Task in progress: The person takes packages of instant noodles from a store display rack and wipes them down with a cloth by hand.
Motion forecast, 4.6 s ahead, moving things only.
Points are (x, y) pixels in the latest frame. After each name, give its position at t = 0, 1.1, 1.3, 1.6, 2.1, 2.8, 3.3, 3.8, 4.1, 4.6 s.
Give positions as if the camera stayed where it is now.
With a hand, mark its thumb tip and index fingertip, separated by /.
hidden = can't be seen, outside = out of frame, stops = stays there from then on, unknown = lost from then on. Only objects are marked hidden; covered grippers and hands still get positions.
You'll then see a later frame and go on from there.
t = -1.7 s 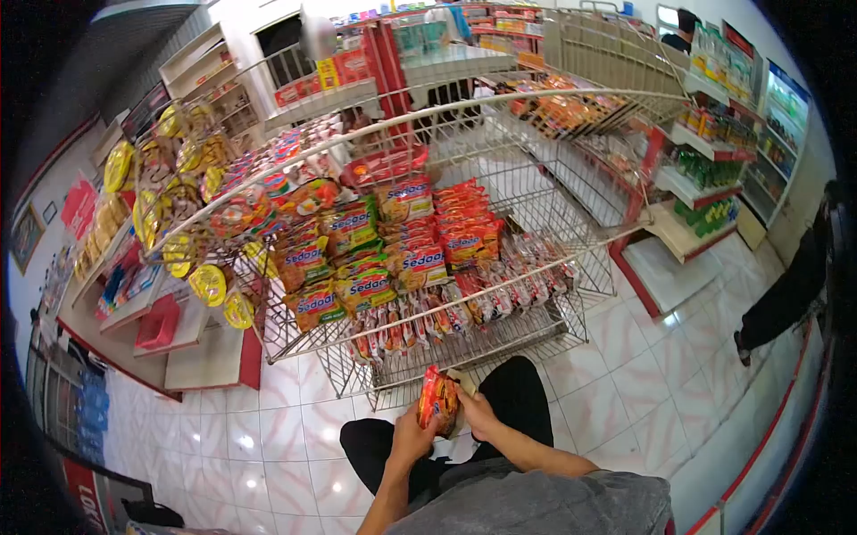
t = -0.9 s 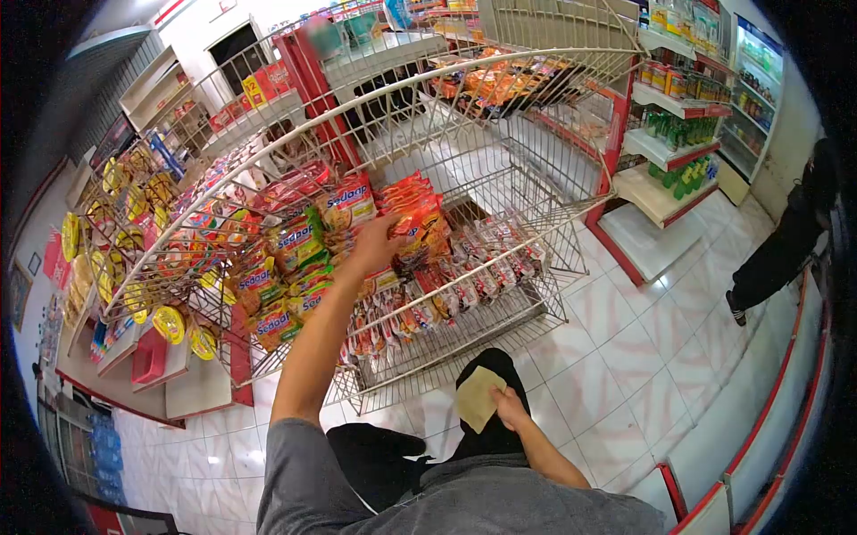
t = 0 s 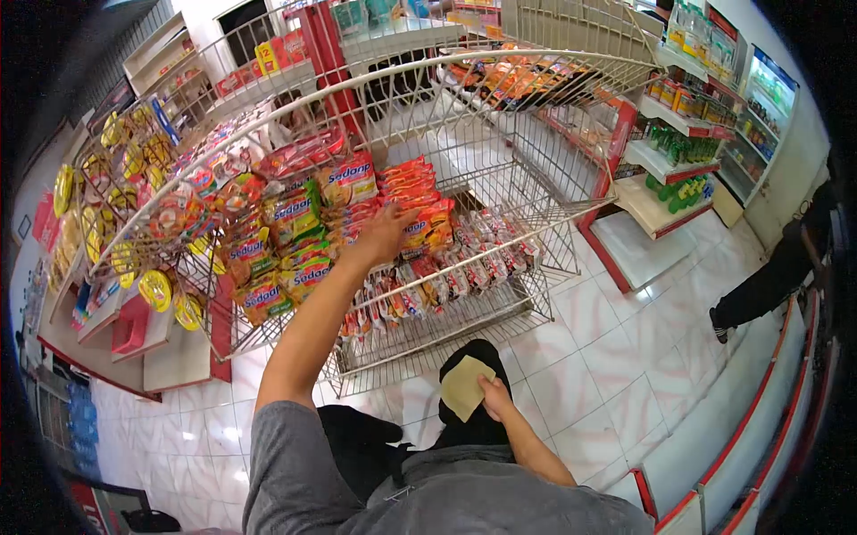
red-orange Sedaap noodle packet: (426, 227) (421, 229) (421, 229) (421, 229) (421, 229) (430, 183) (409, 151) (405, 149) stops
left hand: (402, 234)/(414, 208) (370, 364)/(371, 353) (400, 343)/(396, 330) (449, 336)/(446, 318) (493, 311)/(500, 291) (429, 185)/(421, 163) (401, 150)/(400, 132) (397, 162)/(396, 148) (399, 196)/(394, 175) (434, 357)/(431, 351)

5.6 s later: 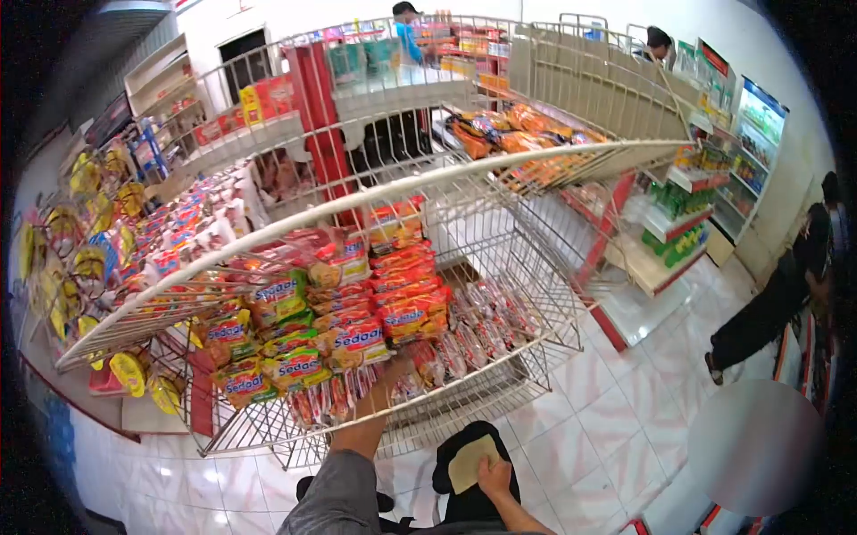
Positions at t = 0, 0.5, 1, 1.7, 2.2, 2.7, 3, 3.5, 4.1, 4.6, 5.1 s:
tan cleaning cloth: (470, 463) (468, 469) (424, 454) (374, 478) (365, 482) (366, 486) (363, 501) (365, 481) (378, 478) (401, 486) (378, 491)
red-orange Sedaap noodle packet: hidden (385, 420) (351, 493) (382, 505) (369, 503) (342, 481) (333, 478) (354, 489) (367, 499) (375, 496) (368, 486)
left hand: (407, 361)/(395, 360) (377, 422)/(366, 414) (354, 508)/(340, 491) (398, 516)/(388, 494) (356, 496)/(367, 485) (329, 495)/(352, 479) (330, 493)/(354, 479) (375, 502)/(365, 488) (368, 502)/(364, 487) (361, 495)/(365, 485) (381, 491)/(363, 475)
right hand: (482, 458)/(484, 458) (481, 461)/(482, 460) (429, 457)/(426, 453) (381, 494)/(374, 483) (382, 509)/(365, 491) (382, 518)/(364, 500) (386, 532)/(356, 520) (385, 510)/(371, 484) (395, 501)/(390, 481) (396, 499)/(398, 491) (388, 507)/(380, 487)

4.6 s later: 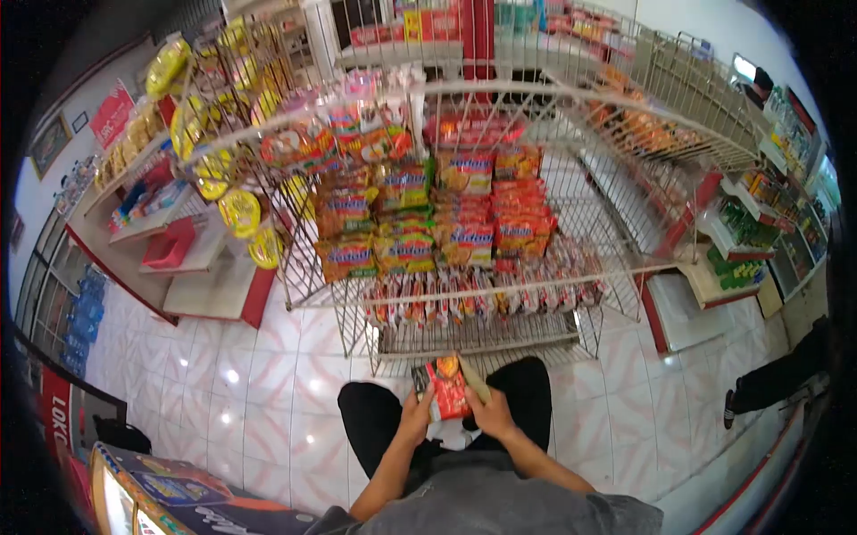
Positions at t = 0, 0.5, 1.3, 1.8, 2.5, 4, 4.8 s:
tan cleaning cloth: (474, 380) (451, 381) (443, 394) (457, 379) (468, 366) (438, 385) (464, 378)
red-orange Sedaap noodle packet: (443, 388) (435, 381) (423, 384) (439, 394) (449, 404) (416, 387) (444, 411)
left hand: (429, 385)/(432, 379) (449, 385)/(431, 371) (410, 378)/(421, 376) (439, 387)/(439, 376) (447, 392)/(456, 385) (407, 377)/(424, 369) (445, 406)/(451, 397)
right hand: (468, 390)/(468, 386) (455, 400)/(453, 378) (442, 406)/(435, 399) (454, 391)/(443, 391) (465, 381)/(457, 380) (442, 415)/(435, 388) (462, 392)/(456, 374)

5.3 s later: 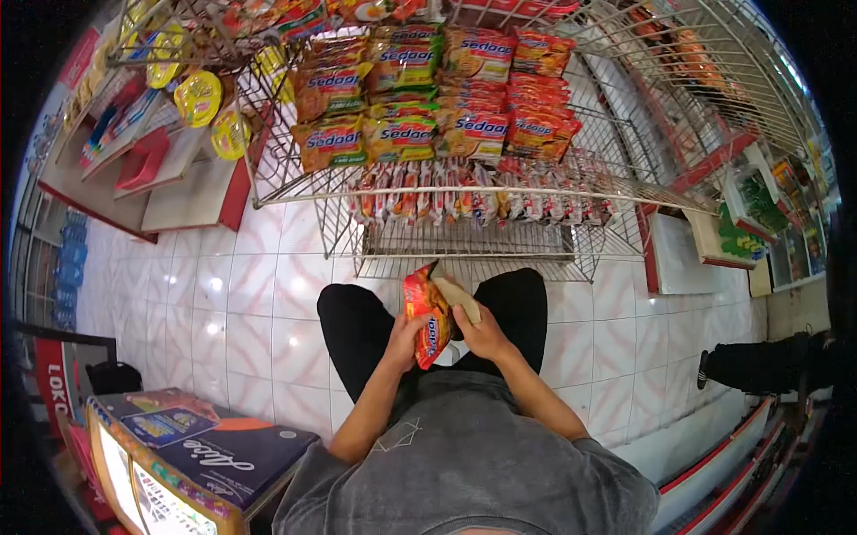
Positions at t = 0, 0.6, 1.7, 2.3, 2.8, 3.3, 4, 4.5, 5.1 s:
tan cleaning cloth: (457, 298) (437, 299) (430, 297) (466, 285) (447, 300) (423, 309) (455, 291) (408, 317) (445, 304)
red-orange Sedaap noodle packet: (427, 316) (420, 317) (405, 305) (422, 299) (418, 303) (402, 295) (421, 316) (399, 287) (402, 290)
left hand: (426, 312)/(430, 302) (412, 300)/(427, 295) (402, 296)/(418, 286) (408, 291)/(412, 282) (403, 287)/(418, 281) (388, 300)/(416, 291) (400, 303)/(432, 302) (375, 279)/(411, 272) (383, 298)/(400, 291)
right hand: (453, 310)/(450, 285) (438, 314)/(434, 287) (433, 326)/(428, 289) (460, 302)/(450, 298) (445, 316)/(435, 305) (423, 329)/(425, 288) (446, 309)/(443, 285) (416, 353)/(397, 329) (437, 321)/(432, 295)

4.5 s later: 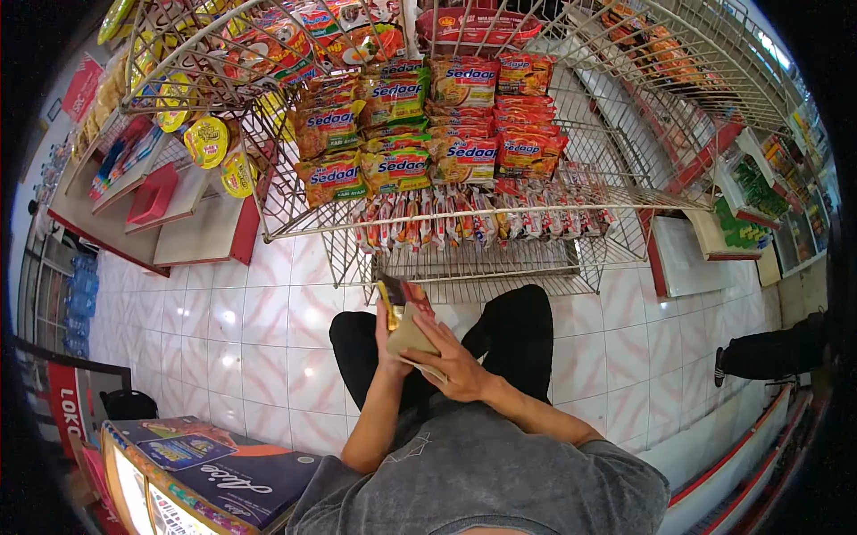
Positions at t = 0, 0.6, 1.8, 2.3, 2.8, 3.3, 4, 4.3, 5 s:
tan cleaning cloth: (412, 337) (449, 324) (435, 329) (440, 318) (450, 305) (447, 319) (511, 312) (524, 321) (542, 319)
red-orange Sedaap noodle packet: (404, 310) (407, 313) (410, 327) (408, 322) (430, 334) (420, 319) (436, 324) (490, 296) (559, 86)
left hand: (381, 304)/(415, 296) (390, 322)/(405, 315) (406, 325)/(414, 315) (400, 323)/(417, 316) (427, 331)/(439, 328) (412, 315)/(430, 312) (419, 328)/(425, 308) (483, 315)/(489, 268) (550, 94)/(544, 64)
right hand: (423, 370)/(402, 349) (442, 340)/(436, 316) (436, 343)/(424, 339) (434, 337)/(432, 336) (448, 319)/(441, 309) (446, 334)/(443, 314) (510, 319)/(506, 318) (527, 326)/(520, 328) (546, 322)/(537, 321)

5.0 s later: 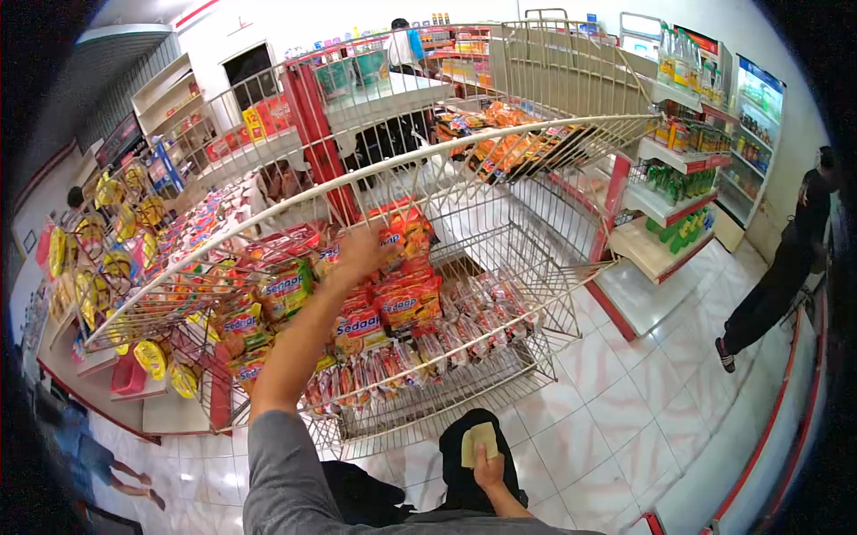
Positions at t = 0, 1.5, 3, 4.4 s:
tan cleaning cloth: (478, 444) (464, 450) (461, 455) (467, 450)
left hand: (398, 248)/(385, 220) (293, 498)/(303, 483) (318, 407)/(311, 404) (318, 411)/(303, 402)
right hand: (481, 446)/(476, 446) (464, 447)/(465, 443) (456, 453)/(459, 452) (461, 447)/(471, 455)

